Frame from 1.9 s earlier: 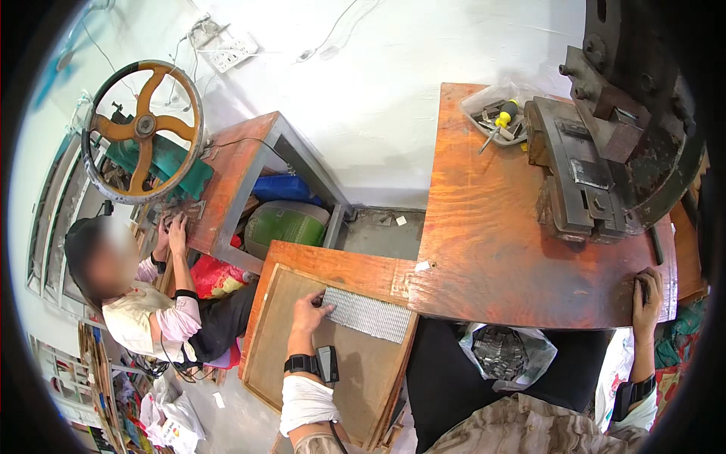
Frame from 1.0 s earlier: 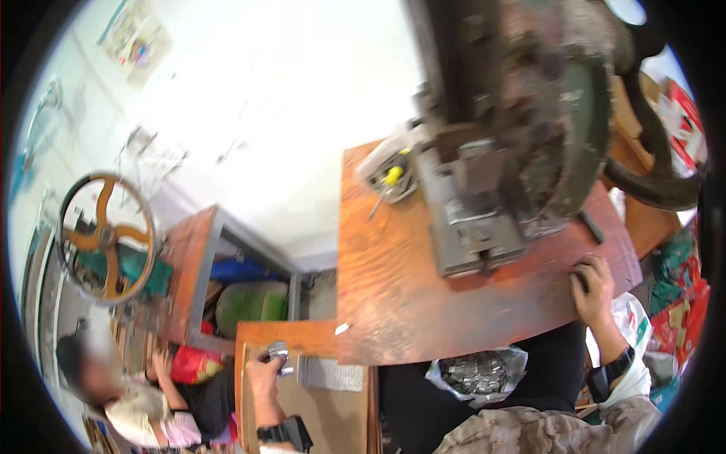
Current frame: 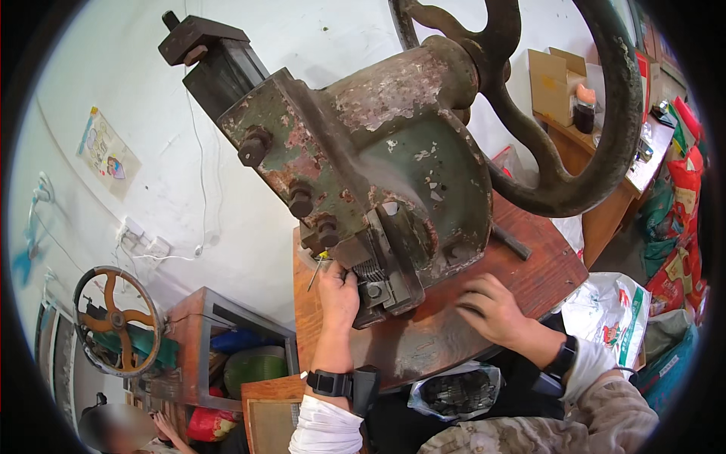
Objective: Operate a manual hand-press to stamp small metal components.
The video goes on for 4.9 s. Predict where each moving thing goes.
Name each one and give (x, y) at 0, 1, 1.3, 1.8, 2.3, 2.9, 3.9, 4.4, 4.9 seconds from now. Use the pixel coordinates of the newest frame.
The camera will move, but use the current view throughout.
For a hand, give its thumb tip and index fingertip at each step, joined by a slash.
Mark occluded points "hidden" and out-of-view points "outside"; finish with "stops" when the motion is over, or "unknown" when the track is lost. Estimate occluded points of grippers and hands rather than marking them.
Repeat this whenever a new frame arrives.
large iron press handwheel: (516, 68) (516, 68) (516, 68) (516, 68) (516, 68) (520, 54) hidden hidden (539, 61)
stack of small metal strips: (366, 271) (376, 261) (375, 264) (373, 263) (378, 265) (381, 272) (373, 268) (356, 270) (334, 323)
left hand: (351, 272)/(351, 256) (361, 267)/(357, 252) (358, 265)/(353, 248) (360, 268)/(355, 249) (362, 272)/(363, 251) (360, 277)/(359, 254) (357, 276)/(362, 254) (368, 264)/(355, 253) (341, 339)/(323, 326)
right hand: (460, 310)/(462, 295) (371, 277)/(380, 231) (368, 280)/(378, 230) (373, 277)/(381, 229) (408, 269)/(403, 235) (606, 127)/(613, 111) unknown

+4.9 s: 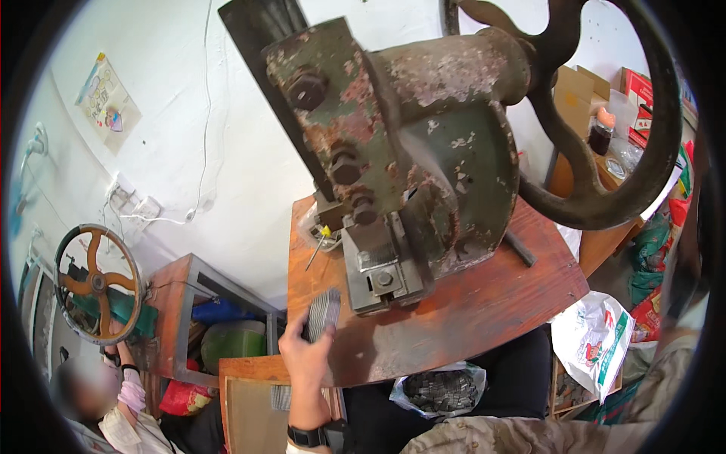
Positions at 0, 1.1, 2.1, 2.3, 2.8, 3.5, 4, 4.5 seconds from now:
stack of small metal strips: (323, 313) (385, 344) (416, 397) hidden hidden hidden hidden hidden
stack of small metal strips: hidden hidden hidden (279, 399) (281, 403) (279, 402) (260, 402) (356, 268)
left hand: (330, 330)/(311, 316) (399, 350)/(364, 335) (397, 389)/(411, 393) (333, 404)/(323, 402) (283, 404)/(272, 401) (287, 410)/(271, 399) (262, 404)/(258, 399) (359, 259)/(343, 252)

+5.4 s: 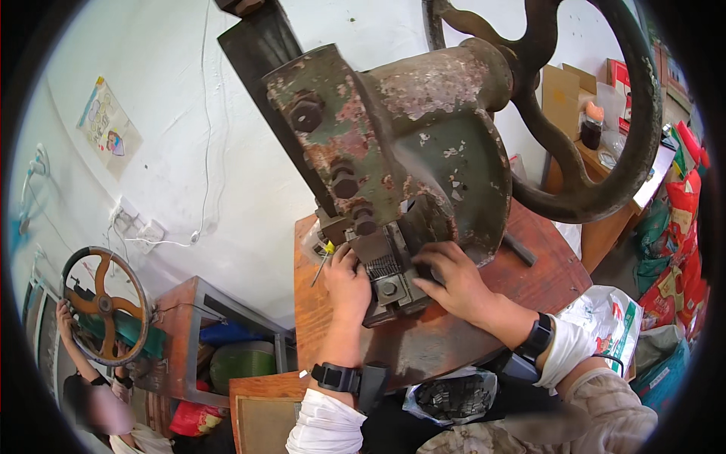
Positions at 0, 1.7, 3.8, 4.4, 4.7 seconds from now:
stack of small metal strips: (382, 267) (391, 266) (385, 263) (382, 264) (330, 324)
left hand: (361, 264)/(355, 245) (374, 272)/(368, 248) (402, 275)/(376, 245) (390, 263)/(365, 246) (343, 336)/(320, 326)
right hand: (417, 286)/(416, 263) outside unknown

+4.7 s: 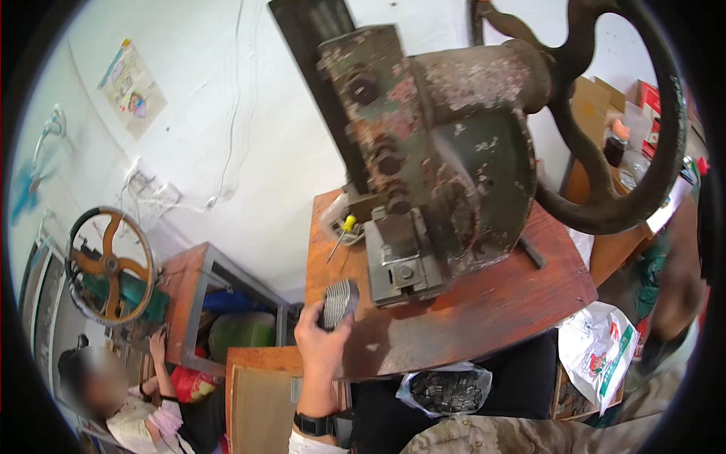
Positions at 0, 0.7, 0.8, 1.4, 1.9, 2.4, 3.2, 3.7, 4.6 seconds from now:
stack of small metal strips: (338, 304) (384, 334) (385, 333) (397, 335) (397, 335) (365, 372) hidden hidden hidden
single perforated metal strip: hidden hidden hidden (363, 325) (363, 325) (363, 325) (363, 325) (302, 351) hidden
left hand: (349, 317)/(326, 304) (384, 351)/(361, 326) (385, 351)/(363, 328) (409, 339)/(376, 320) (405, 337)/(378, 322) (336, 358)/(372, 359) (366, 353)/(356, 344) (309, 352)/(305, 347) (295, 388)/(292, 386)
right hand: (668, 244)/(677, 218) (503, 332)/(501, 321) (503, 331)/(501, 321) (501, 333)/(500, 321) (502, 332)/(501, 320) (503, 328)/(502, 318) (505, 327)/(503, 318) (512, 319)/(510, 313) (516, 315)/(513, 308)

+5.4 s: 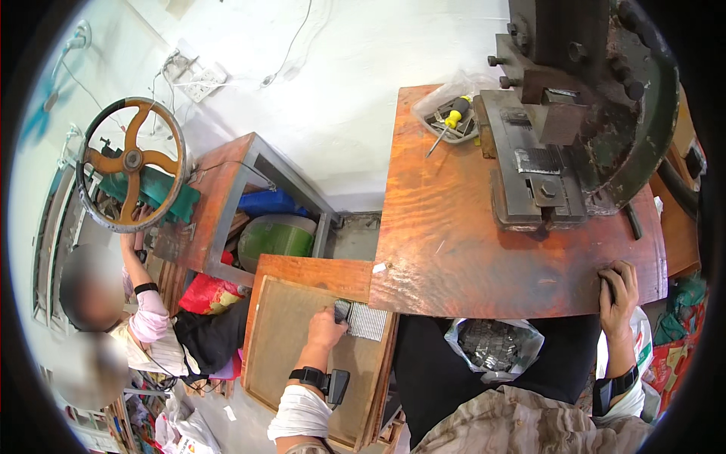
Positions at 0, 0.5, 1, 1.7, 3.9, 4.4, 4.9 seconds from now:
stack of small metal strips: (341, 312) (325, 298) (506, 154) (506, 164) (508, 173) (528, 160) (515, 158)
left hand: (344, 322)/(333, 307) (328, 302)/(322, 295) (518, 156)/(497, 136) (491, 152)/(494, 130) (503, 167)/(505, 148) (545, 174)/(525, 151) (518, 158)/(492, 141)
right hand: (608, 281)/(607, 275) (602, 285)/(605, 277) (593, 289)/(598, 275) (576, 251)/(586, 233) unknown

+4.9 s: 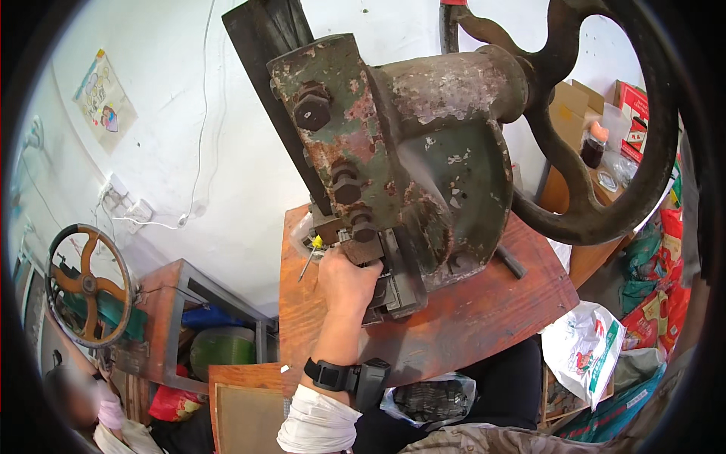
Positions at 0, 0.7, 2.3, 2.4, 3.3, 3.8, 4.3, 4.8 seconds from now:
large iron press handwheel: (556, 91) (555, 113) stops
stack of small metal strips: (366, 263) (372, 353) hidden hidden hidden hidden hidden hidden
stack of small metal strips: hidden hidden (292, 404) (292, 404) (297, 404) (293, 405) (303, 328) (364, 264)
left hand: (368, 263)/(345, 255) (372, 370)/(356, 347) (377, 407)/(372, 407) (338, 410)/(330, 410) (303, 409)/(291, 400) (297, 411)/(286, 402) (303, 334)/(294, 322) (369, 253)/(355, 250)
right hand: outside (505, 326)/(504, 320) (503, 319)/(502, 314) (505, 320)/(504, 314) (511, 313)/(510, 308) (510, 313)/(508, 308) (500, 323)/(500, 316) (496, 326)/(497, 317)

